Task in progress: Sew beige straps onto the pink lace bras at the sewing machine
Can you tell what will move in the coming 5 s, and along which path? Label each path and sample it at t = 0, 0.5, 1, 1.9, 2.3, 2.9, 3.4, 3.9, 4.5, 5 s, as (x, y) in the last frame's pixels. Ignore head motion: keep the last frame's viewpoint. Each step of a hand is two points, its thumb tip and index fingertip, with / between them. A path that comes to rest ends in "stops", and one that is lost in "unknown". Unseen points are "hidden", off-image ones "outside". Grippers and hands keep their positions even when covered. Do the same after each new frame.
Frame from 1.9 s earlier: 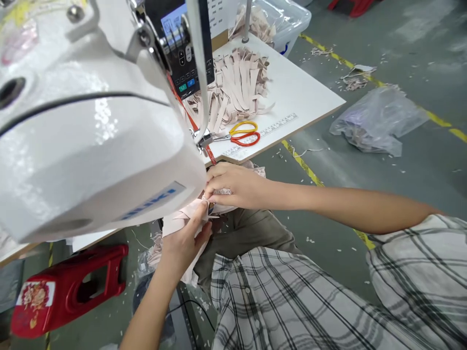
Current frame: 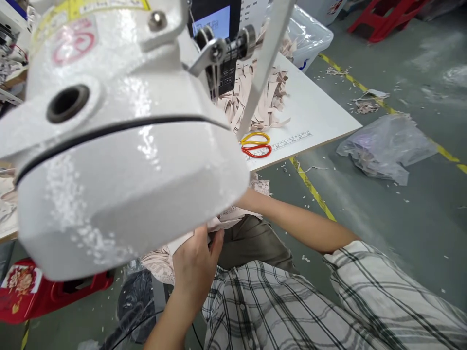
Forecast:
pink lace bra: (223, 218) (231, 209) (230, 212) (253, 213) (240, 212) (241, 211) (239, 212) (232, 222) (226, 227) (219, 231)
red and yellow scissors: (253, 145) (253, 145) (253, 145) (253, 145) (253, 145) (253, 145) (252, 140) (270, 240) (242, 249) (234, 259)
left hand: (216, 230)/(202, 206) (219, 231)/(204, 205) (216, 233)/(196, 208) (247, 275)/(246, 246) (219, 242)/(222, 248) (216, 243)/(221, 258) (206, 240)/(205, 246) (201, 241)/(207, 238) (205, 251)/(209, 255) (199, 247)/(204, 253)

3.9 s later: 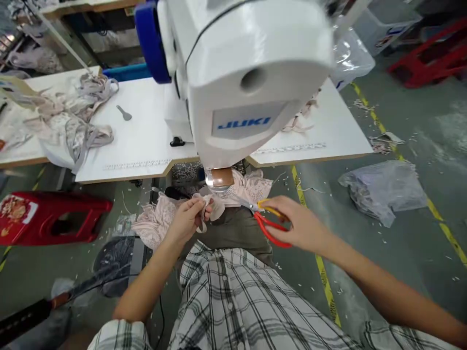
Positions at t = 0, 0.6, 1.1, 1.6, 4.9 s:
pink lace bra: (237, 192) (231, 195) (225, 195) (222, 196) (232, 185)
red and yellow scissors: (264, 216) (239, 217) (233, 222) (233, 219) (288, 127)
left hand: (206, 200)/(210, 202) (206, 210)/(209, 214) (203, 204)/(204, 213) (199, 204)/(202, 214) (218, 199)/(215, 176)
right hand: (268, 221)/(260, 206) (242, 225)/(234, 214) (236, 234)/(228, 215) (234, 224)/(225, 214) unknown

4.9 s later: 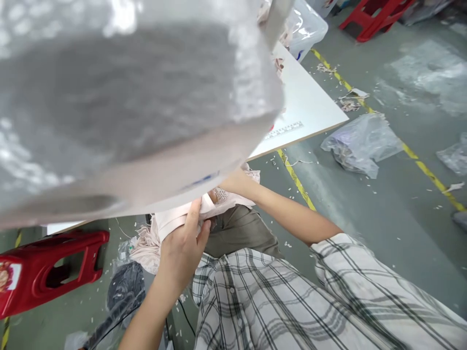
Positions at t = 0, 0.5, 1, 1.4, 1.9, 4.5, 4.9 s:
pink lace bra: (217, 202) (221, 202) (226, 199) (224, 198) (239, 188) (238, 190) (213, 204)
left hand: (206, 222)/(197, 197) (206, 224)/(197, 198) (206, 225)/(195, 199) (204, 225)/(194, 201) (230, 240)/(210, 215) (199, 213)/(200, 200) (169, 243)/(168, 235)

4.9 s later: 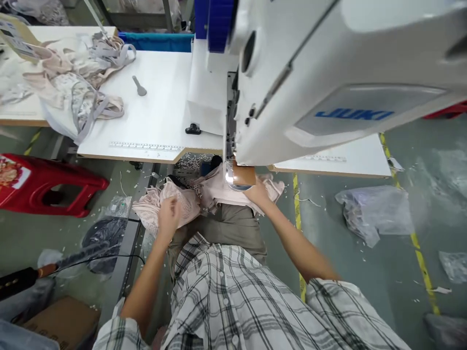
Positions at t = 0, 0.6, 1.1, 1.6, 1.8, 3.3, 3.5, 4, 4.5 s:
pink lace bra: (230, 192) (256, 186) (256, 186) (256, 186) (256, 186) hidden hidden hidden hidden
pink lace bra: (179, 204) (197, 225) (290, 225) (283, 213) (278, 213) (262, 204) (260, 205) (266, 204) (264, 203)
beige strap: hidden hidden hidden (298, 124) (287, 169) hidden hidden hidden hidden
left hand: (176, 205)/(177, 198) (202, 224)/(198, 236) (268, 199)/(261, 205) (267, 202)/(270, 195) (272, 209)/(272, 200) (254, 187)/(258, 180) (252, 179)/(257, 175) (250, 176)/(257, 174) (250, 175)/(256, 173)
right hand: (240, 184)/(241, 173) (217, 246)/(220, 239) (282, 149)/(286, 146) (296, 130)/(293, 137) (296, 186)/(286, 183) (255, 146)/(258, 152) (256, 148)/(261, 153) unknown

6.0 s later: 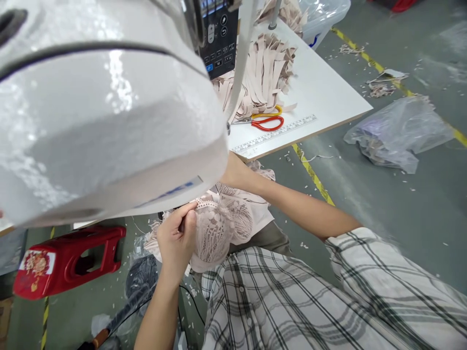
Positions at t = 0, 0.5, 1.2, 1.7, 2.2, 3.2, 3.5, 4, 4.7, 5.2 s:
pink lace bra: (225, 222) (224, 221) (221, 219) (222, 220) (223, 219) (221, 215) (217, 215) (212, 218) (216, 241) (306, 256)
beige strap: hidden hidden hidden hidden hidden (212, 188) (215, 191) (224, 216) (241, 261) (278, 168)
left hand: (190, 212)/(196, 204) (192, 211)/(194, 201) (196, 204)/(201, 197) (196, 206)/(199, 197) (196, 206)/(200, 195) (185, 206)/(189, 199) (179, 207)/(180, 199) (181, 207)/(183, 211) (189, 232)/(192, 242) (284, 257)/(275, 261)

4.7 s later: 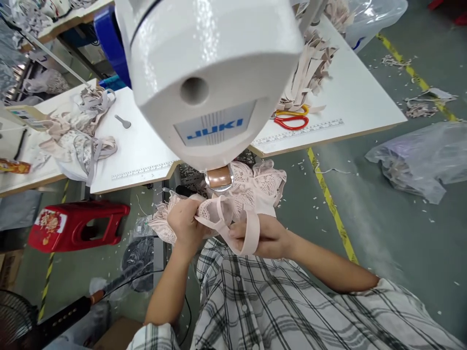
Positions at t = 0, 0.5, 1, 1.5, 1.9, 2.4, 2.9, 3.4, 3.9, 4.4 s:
pink lace bra: (226, 214) (310, 238) (249, 200) (248, 209) (248, 218) (273, 206) (273, 207) (243, 224) (244, 212) (245, 215)
beige strap: (248, 231) (299, 154) (266, 182) (243, 202) (235, 202) (243, 206) (237, 212) (235, 211) (235, 198) (247, 198)
left hand: (201, 203)/(202, 213) (288, 238)/(277, 244) (200, 200)/(200, 199) (240, 208)/(240, 199) (235, 210)/(233, 210) (238, 215)/(241, 216) (233, 214)/(234, 217) (232, 209)/(234, 209) (226, 205)/(231, 202) (234, 206)/(236, 204)
right hand: (238, 246)/(229, 235) (320, 140)/(333, 139) unknown

